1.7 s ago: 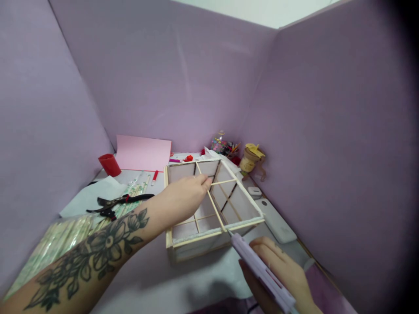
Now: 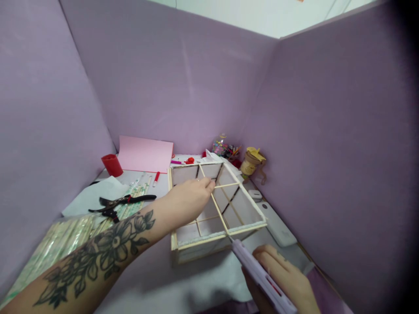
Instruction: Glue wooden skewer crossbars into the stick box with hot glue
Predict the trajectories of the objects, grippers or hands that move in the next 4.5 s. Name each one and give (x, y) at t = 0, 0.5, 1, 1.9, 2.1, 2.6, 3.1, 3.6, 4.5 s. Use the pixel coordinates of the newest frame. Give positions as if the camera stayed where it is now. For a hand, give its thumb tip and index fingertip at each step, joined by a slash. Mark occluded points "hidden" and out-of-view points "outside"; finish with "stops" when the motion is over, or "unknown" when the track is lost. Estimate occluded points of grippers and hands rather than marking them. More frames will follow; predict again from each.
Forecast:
lavender hot glue gun: (262, 278) (257, 277) (261, 278) (262, 276) (262, 274) (261, 275) (262, 267) (264, 273) (283, 265)
right hand: (259, 263)/(254, 273) (255, 274)/(251, 278) (255, 268)/(255, 277) (252, 265)/(250, 273) (251, 265)/(249, 272) (250, 262)/(249, 273) (251, 259)/(247, 264) (251, 260)/(250, 269) (262, 260)/(263, 272)

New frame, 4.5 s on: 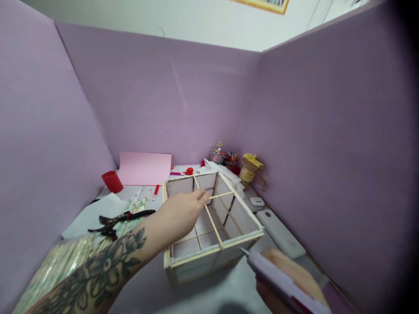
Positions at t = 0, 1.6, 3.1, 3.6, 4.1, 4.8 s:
lavender hot glue gun: (283, 283) hidden hidden (281, 229) (274, 223) (259, 221)
wooden stick box with skewer crossbars: (209, 227) (205, 218) (192, 225) (189, 223) stops
left hand: (189, 205)/(209, 194) (206, 199)/(198, 204) (198, 191)/(200, 198) (194, 194)/(195, 198) (192, 202)/(193, 206) (192, 202)/(192, 210)

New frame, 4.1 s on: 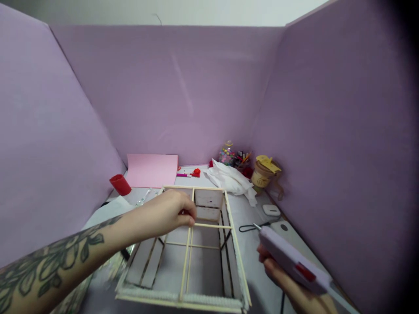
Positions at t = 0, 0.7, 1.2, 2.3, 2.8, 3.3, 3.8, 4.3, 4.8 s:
lavender hot glue gun: (293, 259) (272, 250) (267, 248) (269, 246) (270, 249) (269, 243) (270, 247) stops
right hand: (268, 256)/(262, 253) (256, 255)/(260, 263) (252, 256)/(257, 263) (252, 254)/(263, 261) (253, 257)/(266, 261) (252, 251)/(261, 256) (252, 259)/(259, 258) (252, 256)/(261, 259) (258, 256)/(269, 258)

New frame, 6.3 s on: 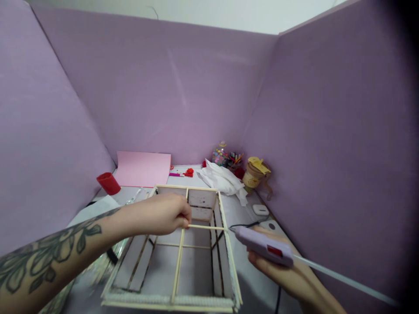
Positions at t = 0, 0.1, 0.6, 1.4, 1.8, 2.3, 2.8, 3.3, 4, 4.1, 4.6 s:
lavender hot glue gun: (264, 246) (263, 244) (263, 251) (255, 234) (257, 236) (263, 237) (260, 235) (255, 227) (270, 242) (265, 244) (264, 235)
right hand: (250, 255)/(259, 257) (249, 253)/(259, 256) (248, 259)/(262, 265) (243, 246)/(254, 247) (245, 248)/(253, 248) (248, 251)/(248, 244) (246, 247)/(248, 241) (244, 242)/(248, 240) (258, 259)/(257, 252) (253, 261)/(252, 254) (251, 250)/(249, 242)

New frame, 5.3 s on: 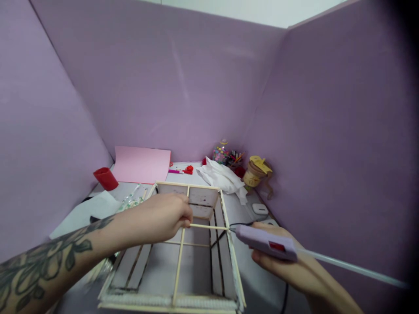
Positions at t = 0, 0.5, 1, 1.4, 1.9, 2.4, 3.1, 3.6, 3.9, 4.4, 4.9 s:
lavender hot glue gun: (266, 242) (267, 245) (265, 249) (265, 247) (265, 247) (265, 245) (266, 251) (267, 249) (263, 248) (267, 249) (270, 248)
right hand: (251, 253)/(261, 255) (253, 254)/(266, 259) (253, 250)/(264, 260) (253, 250)/(265, 261) (254, 251)/(265, 261) (254, 250)/(265, 259) (254, 259)/(267, 266) (254, 254)/(266, 263) (251, 255)/(264, 260) (256, 260)/(269, 265) (255, 256)/(270, 260)

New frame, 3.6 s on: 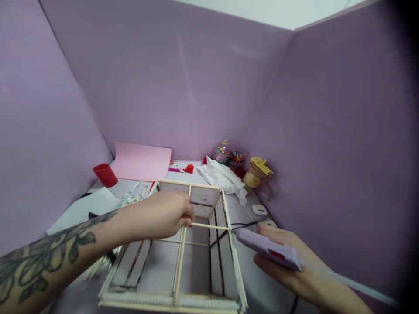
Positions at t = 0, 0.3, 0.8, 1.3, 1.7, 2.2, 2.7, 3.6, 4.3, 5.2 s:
lavender hot glue gun: (269, 249) (265, 247) (269, 249) (272, 247) (266, 239) (264, 235) (267, 237) (267, 235) (264, 238) (267, 245)
right hand: (255, 253)/(268, 262) (253, 254)/(266, 259) (257, 259)/(270, 264) (257, 255)/(271, 260) (255, 252)/(269, 256) (252, 247)/(266, 250) (254, 249)/(266, 251) (252, 247)/(266, 249) (255, 253)/(266, 254) (258, 261)/(271, 263)

